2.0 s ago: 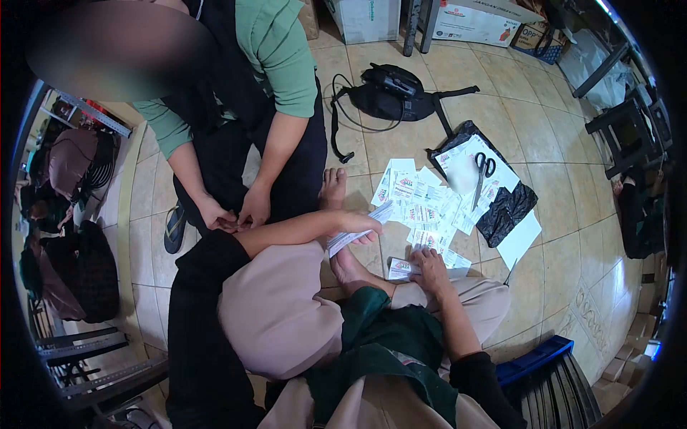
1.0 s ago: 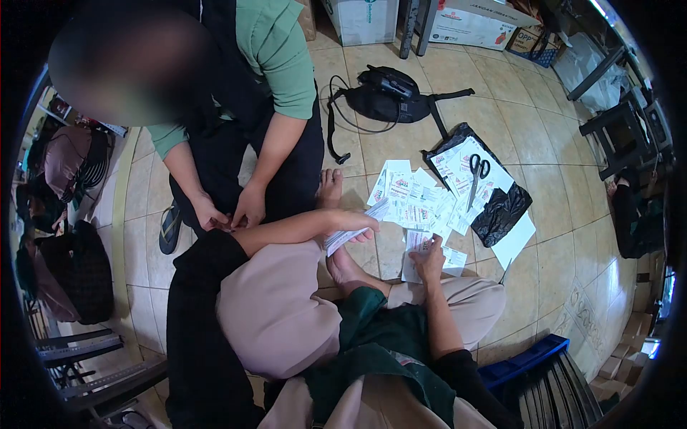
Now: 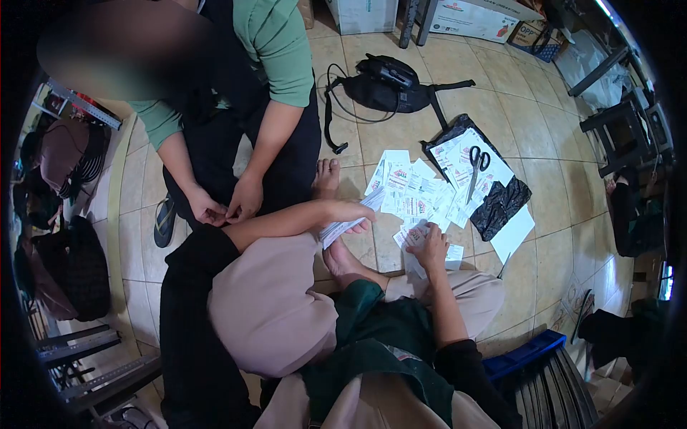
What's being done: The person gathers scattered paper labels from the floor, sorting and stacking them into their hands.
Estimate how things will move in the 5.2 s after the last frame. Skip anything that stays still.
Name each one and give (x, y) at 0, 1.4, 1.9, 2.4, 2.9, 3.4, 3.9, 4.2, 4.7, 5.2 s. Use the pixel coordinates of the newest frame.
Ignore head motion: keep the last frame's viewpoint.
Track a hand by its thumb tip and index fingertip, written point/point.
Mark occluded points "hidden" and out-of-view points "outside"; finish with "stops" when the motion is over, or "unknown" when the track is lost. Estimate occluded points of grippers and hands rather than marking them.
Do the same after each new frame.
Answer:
loose bunch of printed paper labels: (416, 247) (425, 230) (428, 248) (414, 218) (435, 222) (430, 256) (429, 257) (428, 257) (433, 249) (425, 257)
right hand: (411, 249)/(427, 229) (422, 232)/(437, 213) (431, 255)/(432, 243) (408, 223)/(424, 212) (433, 225)/(444, 208) (437, 254)/(430, 242) (438, 258)/(433, 241) (436, 262)/(431, 245) (449, 259)/(451, 247) (430, 267)/(431, 244)

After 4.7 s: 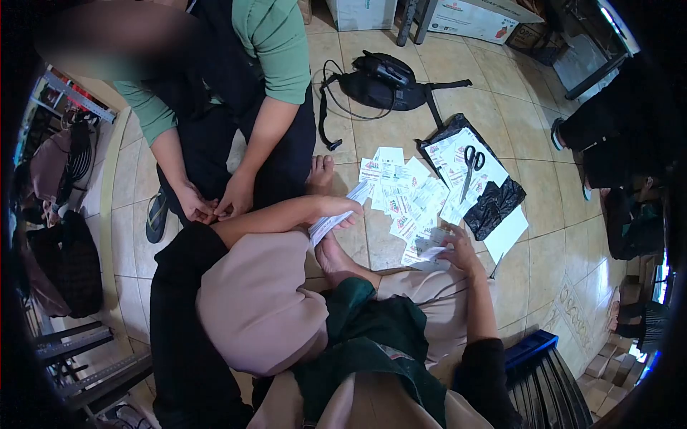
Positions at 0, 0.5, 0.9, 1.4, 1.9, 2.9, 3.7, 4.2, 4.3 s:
loose bunch of printed paper labels: (426, 248) (418, 256) (414, 258) (414, 243) (379, 179) (433, 190) (457, 213) (463, 221) (461, 223)
left hand: (364, 211)/(357, 213) (365, 210)/(357, 214) (364, 208)/(357, 213) (363, 210)/(357, 212) (365, 225)/(361, 223) (362, 222)/(357, 224) (363, 218)/(357, 219) (365, 197)/(367, 211) (366, 191)/(372, 208)
right hand: (442, 258)/(445, 246) (423, 266)/(424, 243) (424, 264)/(420, 243) (423, 247)/(422, 237) (389, 182)/(390, 167) (432, 183)/(436, 169) (466, 203)/(465, 199) (474, 216)/(472, 208) (468, 217)/(467, 208)

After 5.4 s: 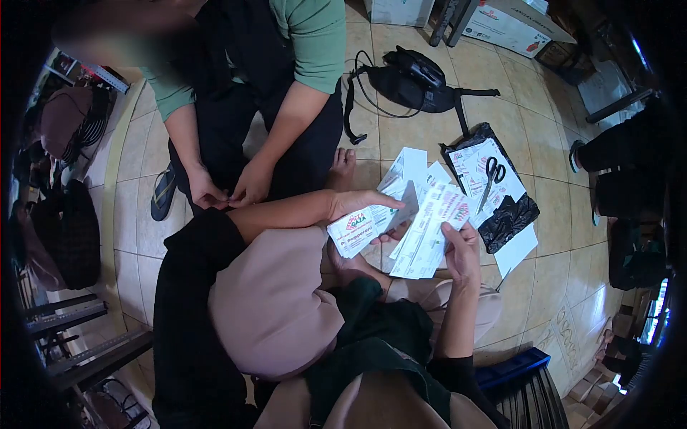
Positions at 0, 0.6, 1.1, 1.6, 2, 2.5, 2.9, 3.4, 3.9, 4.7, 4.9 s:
loose bunch of printed paper labels: (429, 231) (401, 239) hidden hidden hidden hidden hidden hidden hidden hidden hidden
white printed paper label: hidden hidden hidden hidden hidden hidden (449, 206) (453, 215) (434, 231) (423, 237) (416, 242)
left hand: (403, 209)/(403, 229) (389, 211)/(395, 199) (404, 190)/(409, 220) (398, 207)/(403, 234) (391, 218)/(396, 237) (387, 221)/(390, 234) (389, 219)/(387, 233) (389, 218)/(387, 231) (385, 212)/(386, 225) (385, 204)/(386, 216) (387, 205)/(387, 216)
right hand: (448, 226)/(448, 211) (405, 234)/(415, 212) (411, 236)/(409, 227) (422, 198)/(442, 175) (401, 219)/(408, 203) (429, 224)/(435, 208) (444, 214)/(450, 193) (467, 220)/(466, 212) (445, 232)/(444, 227) (430, 252)/(447, 241) (426, 233)/(415, 213)

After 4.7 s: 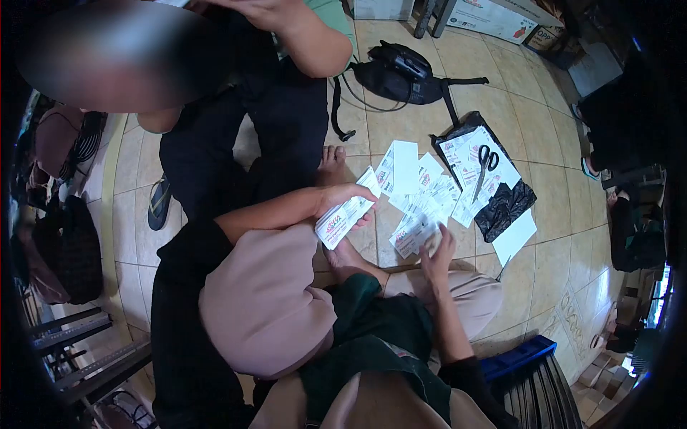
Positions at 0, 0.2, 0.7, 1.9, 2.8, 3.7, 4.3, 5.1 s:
white printed paper label: (418, 230) (411, 235) (411, 236) (362, 211) hidden hidden hidden hidden
white printed paper label: hidden hidden hidden hidden (408, 189) (361, 209) hidden hidden
left hand: (375, 198)/(377, 211) (377, 199)/(379, 210) (376, 198)/(377, 210) (375, 176)/(385, 199) (369, 173)/(381, 206) (372, 178)/(389, 212) (371, 209)/(379, 227) (375, 203)/(380, 222)
right hand: (426, 244)/(443, 232) (420, 225)/(408, 205) (414, 223)/(402, 215) (382, 200)/(390, 181) (420, 196)/(419, 188) (401, 214)/(387, 193) (404, 216)/(401, 195) (444, 224)/(439, 208)

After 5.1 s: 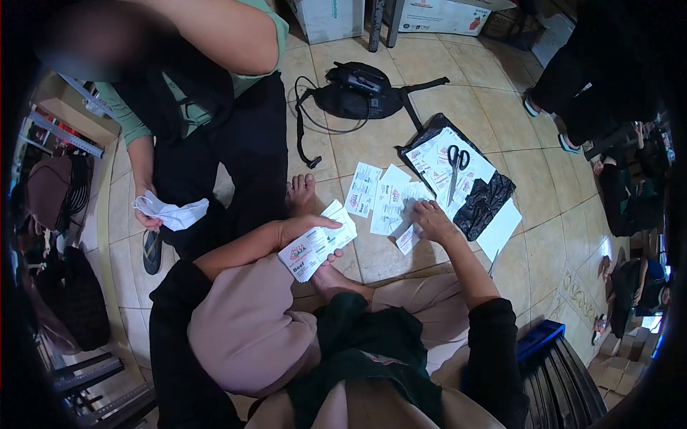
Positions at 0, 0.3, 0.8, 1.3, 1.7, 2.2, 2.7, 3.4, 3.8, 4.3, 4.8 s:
white printed paper label: (410, 236) (410, 238) (342, 258) (317, 250) hidden hidden hidden hidden hidden hidden hidden
small bunch of printed paper labels: hidden hidden hidden (410, 226) (410, 226) (414, 237) (412, 236) (415, 239) (435, 222) (424, 233) (415, 242)
left hand: (340, 226)/(350, 242) (339, 224)/(347, 241) (341, 210)/(355, 229) (335, 218)/(350, 233) (337, 217)/(351, 233) (338, 216)/(352, 231) (336, 215)/(350, 230) stops
right hand: (421, 232)/(414, 217) (423, 236)/(418, 220) (351, 245)/(348, 235) (426, 231)/(416, 207) (428, 226)/(409, 205) (428, 235)/(416, 214) (429, 234)/(413, 216) (428, 231)/(416, 220) (441, 227)/(445, 222) (427, 240)/(442, 235) (429, 233)/(411, 217)

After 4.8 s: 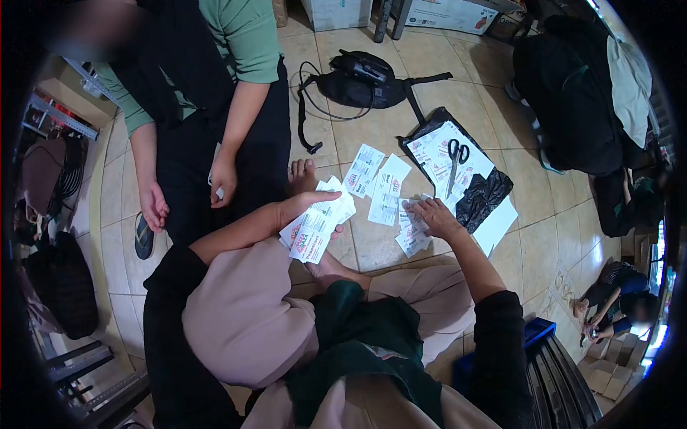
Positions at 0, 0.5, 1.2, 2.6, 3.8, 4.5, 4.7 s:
small bunch of printed paper labels: (414, 232) (417, 236) (424, 238) (420, 244) (406, 229) (315, 240) (317, 229)
left hand: (336, 197)/(348, 215) (337, 196)/(348, 214) (339, 197)/(349, 215) (339, 195)/(349, 215) (336, 193)/(349, 214) (322, 172)/(330, 185) (325, 172)/(356, 210)
right hand: (428, 224)/(411, 206) (430, 238)/(423, 217) (435, 234)/(430, 229) (435, 252)/(433, 222) (428, 233)/(424, 225) (325, 219)/(317, 195) (359, 184)/(367, 161)

